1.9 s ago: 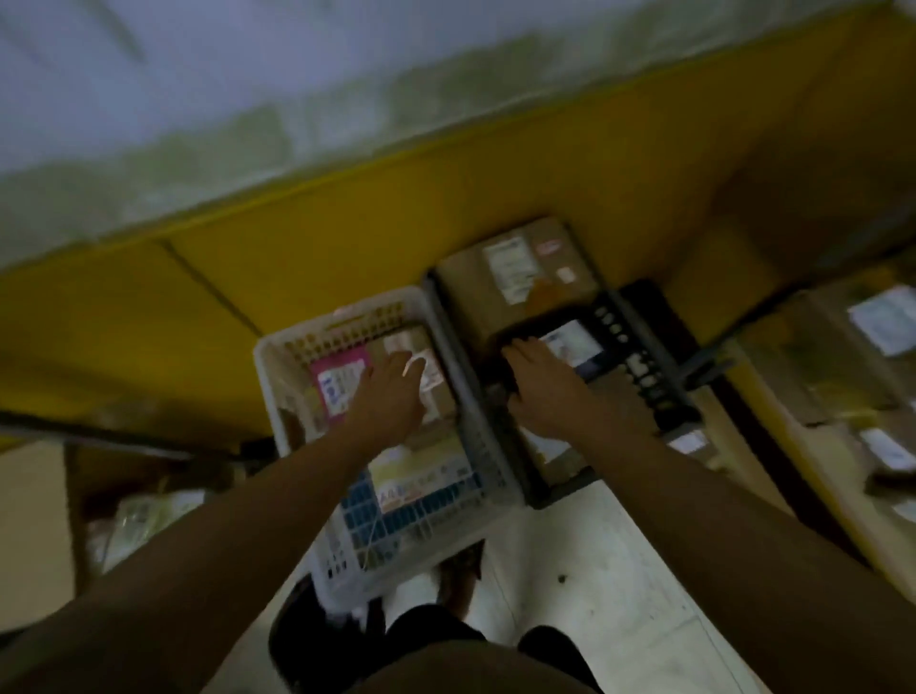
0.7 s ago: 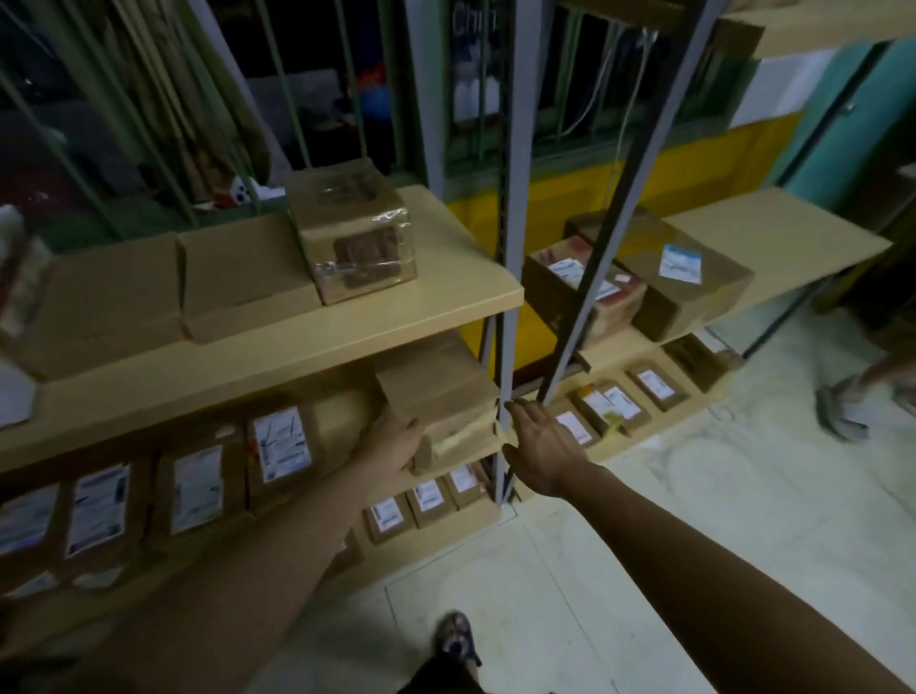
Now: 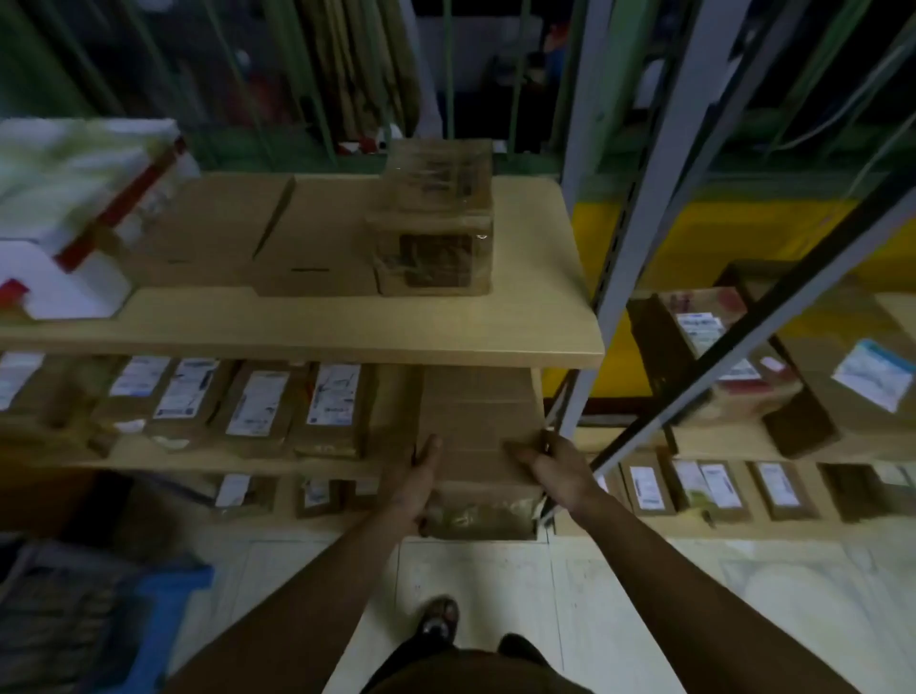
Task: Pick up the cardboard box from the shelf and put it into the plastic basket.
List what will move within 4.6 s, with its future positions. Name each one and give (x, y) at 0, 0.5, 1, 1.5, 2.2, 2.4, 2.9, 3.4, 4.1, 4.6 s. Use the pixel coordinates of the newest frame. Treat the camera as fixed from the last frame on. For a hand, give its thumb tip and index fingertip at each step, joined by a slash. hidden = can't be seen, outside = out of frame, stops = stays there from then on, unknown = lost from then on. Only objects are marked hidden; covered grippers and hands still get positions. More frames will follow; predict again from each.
cardboard box with torn label: (481, 446) (449, 502) (351, 607) (318, 633) (327, 600) (302, 622) outside outside outside outside
left hand: (439, 429)/(427, 446) (391, 591)/(403, 562) (294, 686)/(243, 616) outside/(195, 682) outside/(192, 603) outside/(179, 625) outside outside outside outside
right hand: (504, 445)/(519, 442) (535, 484)/(520, 477) (401, 609)/(412, 559) (406, 592)/(395, 563) (411, 595)/(407, 538) (374, 614)/(369, 559) outside outside outside outside

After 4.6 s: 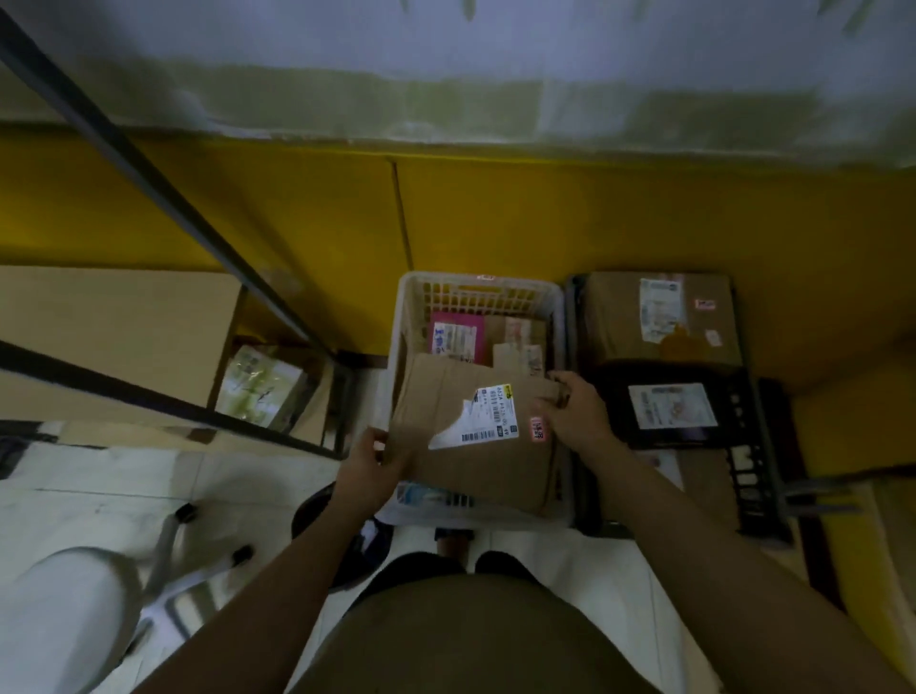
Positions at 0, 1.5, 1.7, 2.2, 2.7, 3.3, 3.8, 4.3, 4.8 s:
cardboard box with torn label: (475, 432) (474, 466) (479, 467) (488, 469) (488, 469) hidden hidden hidden hidden
left hand: (410, 446)/(395, 444) (432, 499)/(432, 456) (449, 510)/(441, 509) (470, 434)/(478, 401) (855, 547)/outside unknown
right hand: (539, 404)/(546, 375) (501, 443)/(512, 410) (487, 475)/(503, 452) (577, 438)/(576, 415) outside unknown

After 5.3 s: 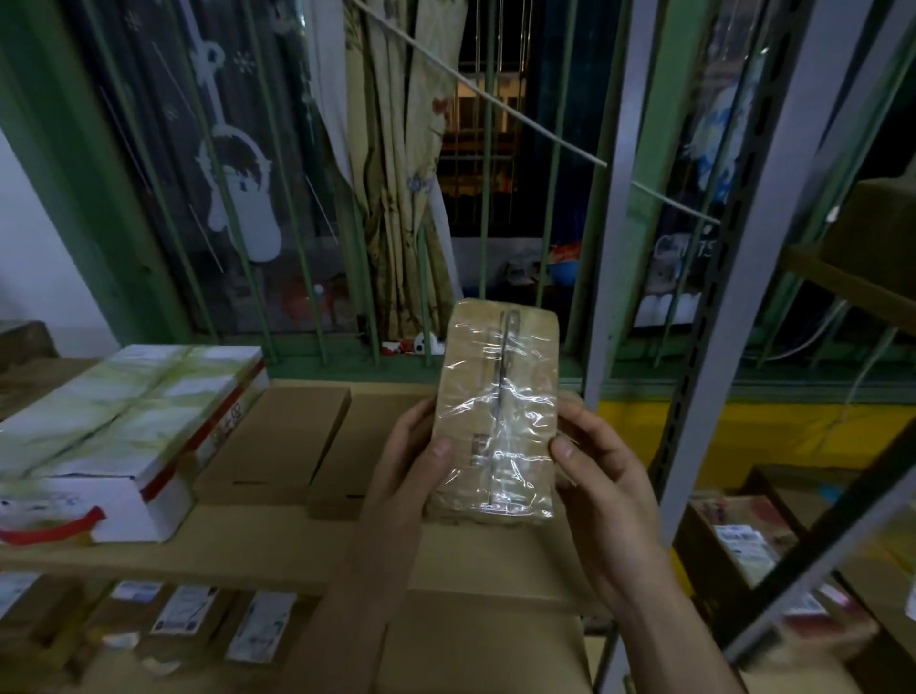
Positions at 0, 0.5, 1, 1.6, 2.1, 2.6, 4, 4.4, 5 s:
tape-wrapped cardboard box marked 9-1: (497, 412) (510, 392) (514, 409) (536, 435) (553, 435) stops
flat cardboard mailer box: (358, 451) (358, 451) (358, 451) (358, 451) (358, 451) (364, 480) (274, 451) (276, 448) (124, 483)
left hand: (453, 445)/(455, 402) (441, 444)/(437, 387) (479, 433)/(490, 415) (485, 435)/(491, 420) (400, 579)/(391, 498) (348, 586)/(375, 512) (173, 470)/(172, 414) (178, 456)/(184, 408) outside
right hand: (544, 438)/(546, 405) (533, 443)/(569, 389) (516, 467)/(579, 384) (552, 439)/(554, 408) (410, 425)/(410, 399) (388, 427)/(378, 406) (351, 493)/(388, 440) (354, 502)/(391, 447) (264, 508)/(287, 450)

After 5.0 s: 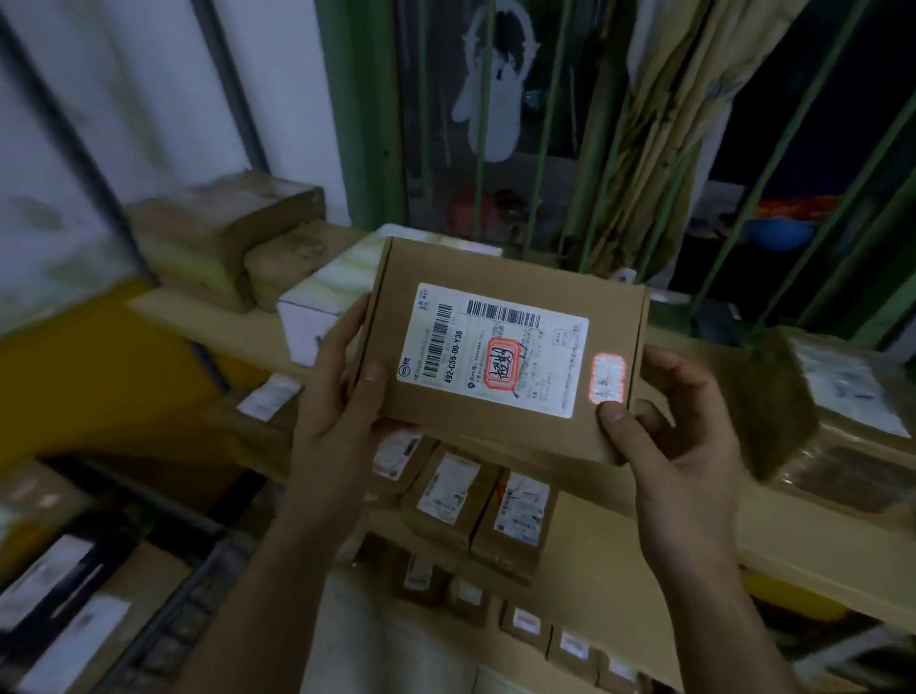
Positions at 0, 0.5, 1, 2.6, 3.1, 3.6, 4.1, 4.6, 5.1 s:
flat cardboard mailer box: (501, 351) (141, 573) outside outside outside outside stops
left hand: (376, 360)/(367, 303) outside outside outside outside outside outside (273, 361)/(311, 302) (459, 363)/(470, 331)
right hand: (606, 409)/(644, 359) (257, 544)/(262, 492) outside outside outside outside outside (373, 356)/(405, 282) (498, 397)/(526, 346)

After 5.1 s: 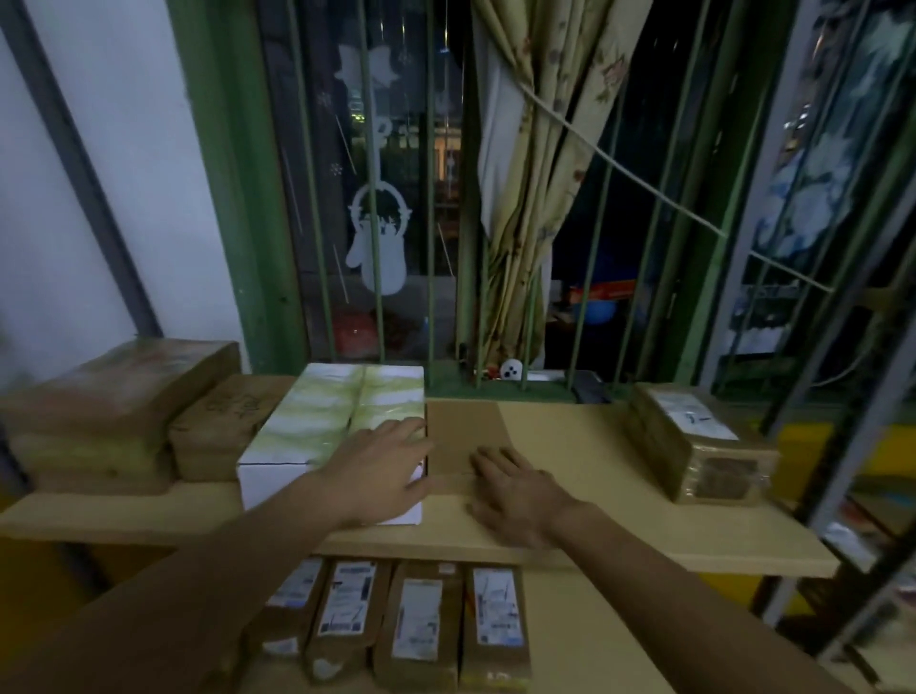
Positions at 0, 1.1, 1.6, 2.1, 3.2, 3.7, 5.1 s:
flat cardboard mailer box: (465, 441) (551, 506) (568, 522) (579, 548) (180, 615) outside hidden
left hand: (436, 475)/(429, 444) (514, 558)/(478, 486) (601, 574)/(525, 484) (616, 633)/(540, 523) outside outside unknown
right hand: (471, 496)/(477, 445) (618, 619)/(659, 525) (615, 650)/(624, 563) (589, 665)/(624, 578) (298, 577)/(303, 493) outside outside

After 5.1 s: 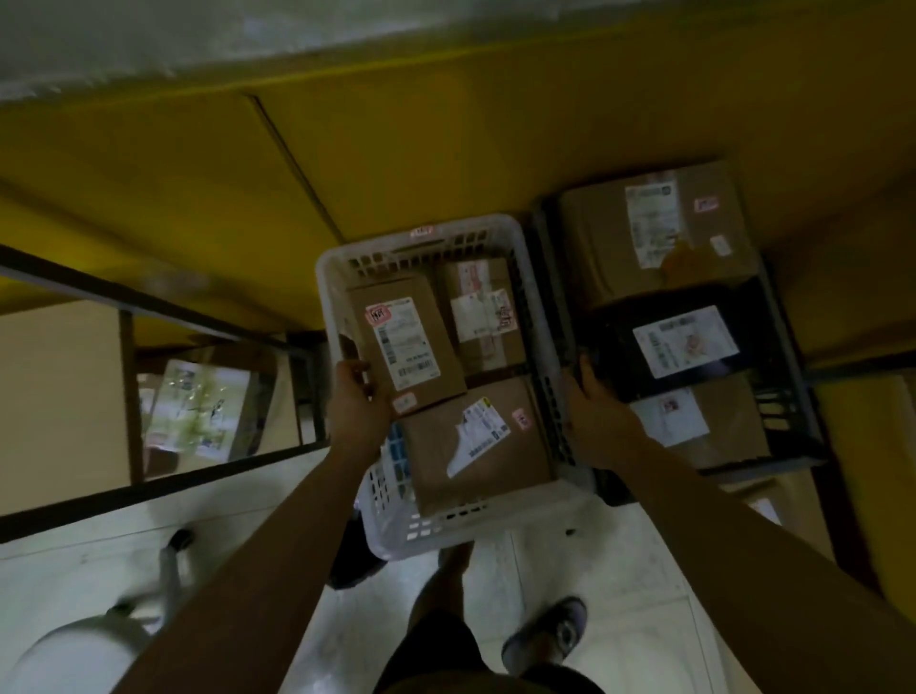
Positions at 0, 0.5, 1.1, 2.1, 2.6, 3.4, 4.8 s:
flat cardboard mailer box: (405, 343) (411, 313) (416, 307) hidden hidden hidden hidden
left hand: (394, 375)/(369, 366) (394, 343)/(376, 337) (446, 343)/(424, 309) unknown
right hand: (562, 425)/(571, 368) (565, 426)/(579, 366) (586, 419)/(589, 369) unknown

